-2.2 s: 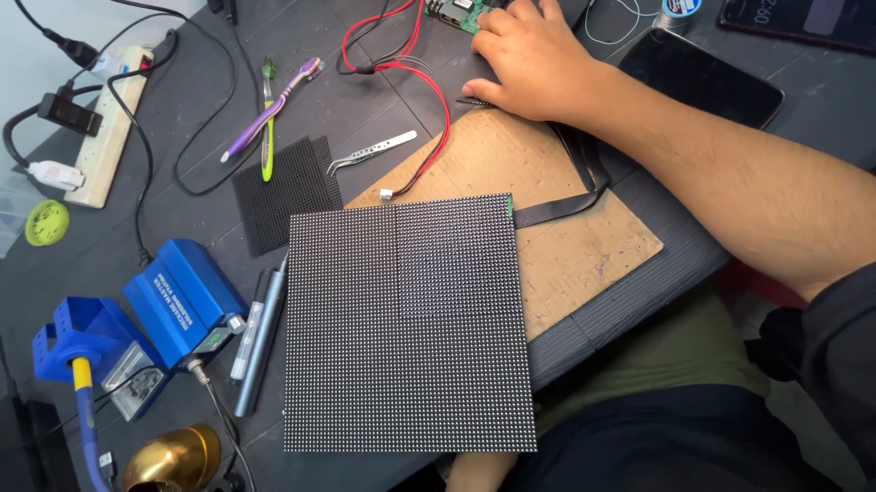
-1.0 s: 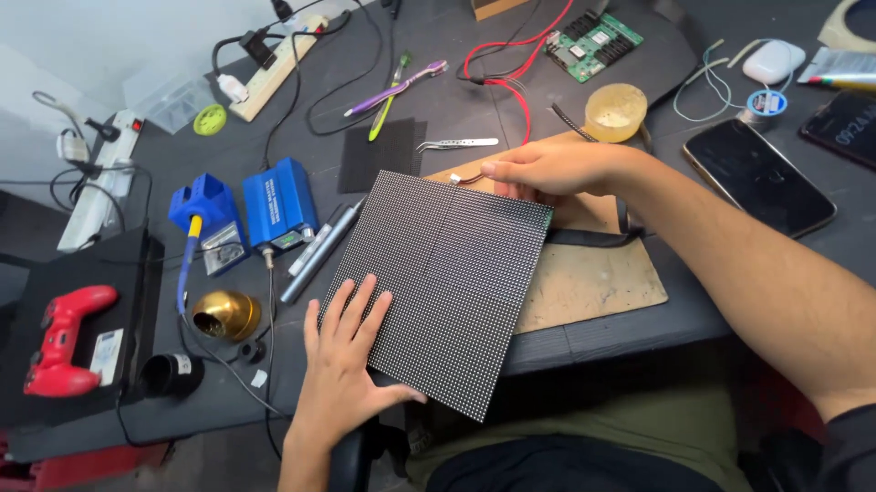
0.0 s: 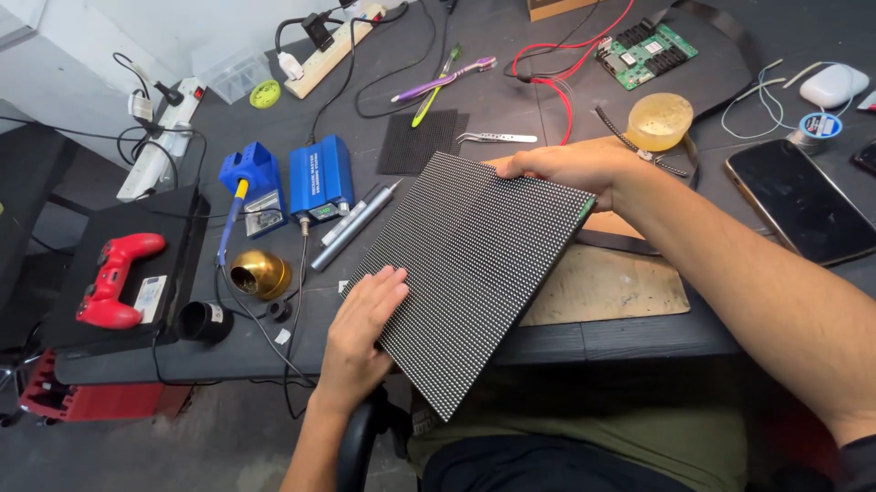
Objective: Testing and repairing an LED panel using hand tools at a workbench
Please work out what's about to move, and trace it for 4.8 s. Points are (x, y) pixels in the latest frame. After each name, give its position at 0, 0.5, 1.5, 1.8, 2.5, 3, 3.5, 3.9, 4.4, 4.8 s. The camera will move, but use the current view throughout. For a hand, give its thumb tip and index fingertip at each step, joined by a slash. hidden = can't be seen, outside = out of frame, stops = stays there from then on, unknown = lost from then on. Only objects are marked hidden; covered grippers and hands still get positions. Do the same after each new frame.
square LED matrix panel: (463, 271) (441, 249) (367, 149) (413, 142) (444, 145) (465, 141) (498, 189) (509, 228) (515, 249) (513, 246)
red and black power cable with white connector: (554, 86) (554, 86) (529, 96) (529, 97) stops
left hand: (402, 320)/(406, 287) (382, 288)/(377, 258) (382, 238)/(375, 231) (410, 234)/(408, 240) (424, 239)/(397, 284) (430, 239)/(416, 213) (416, 267)/(428, 228) (412, 291)/(448, 244) (452, 279)/(480, 258) (452, 280)/(485, 255)
right hand: (504, 173)/(476, 179) (499, 124)/(483, 185) (462, 186)/(467, 184) (465, 188)/(464, 185) (485, 189)/(479, 199) (481, 191)/(482, 200) (541, 153)/(548, 152) (608, 124)/(612, 101) (640, 118)/(629, 99) (636, 119)/(625, 105)

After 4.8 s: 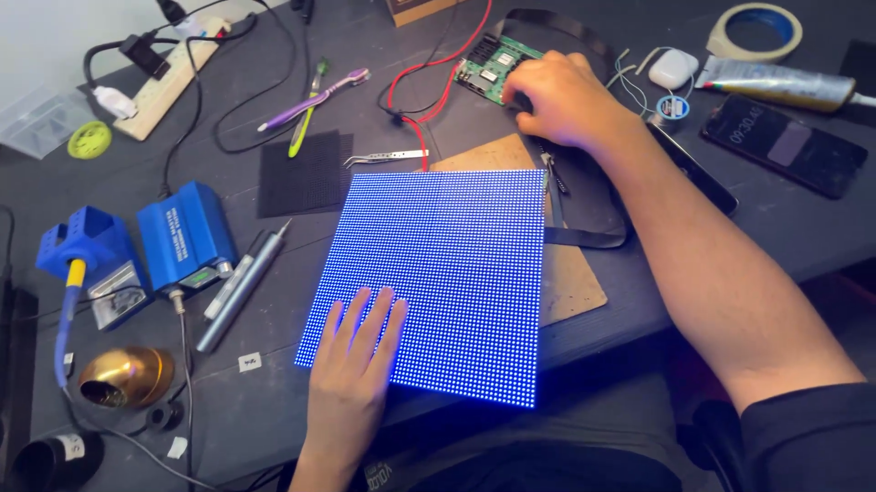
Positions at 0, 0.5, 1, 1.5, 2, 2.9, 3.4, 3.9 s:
left hand: (373, 337)/(404, 302) (378, 342)/(405, 304) (362, 350)/(400, 306) (384, 377)/(406, 318) (403, 369)/(418, 327) (417, 399)/(413, 329) (419, 401)/(414, 335) (412, 395)/(413, 345)
right hand: (523, 119)/(509, 106) (520, 117)/(512, 107) (530, 116)/(504, 72) (522, 116)/(500, 80) (519, 116)/(503, 87) (511, 123)/(511, 98) stops

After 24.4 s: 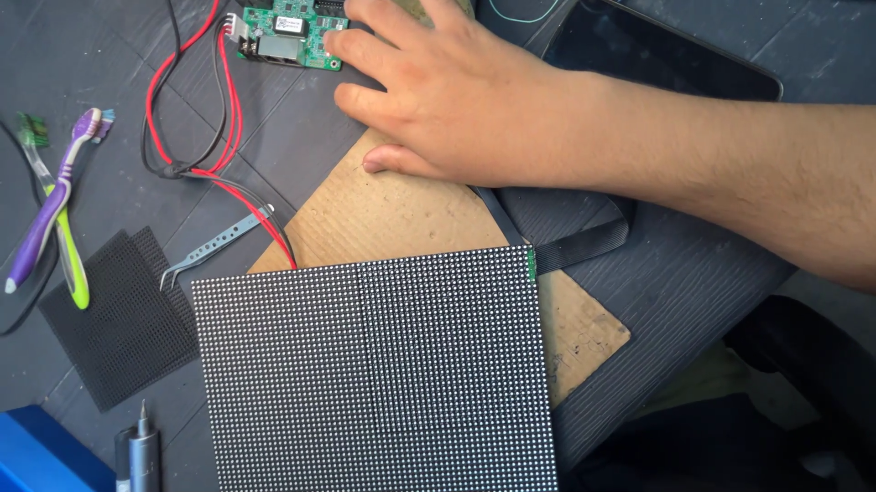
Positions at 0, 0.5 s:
right hand: (370, 170)/(366, 92) (412, 174)/(364, 88)

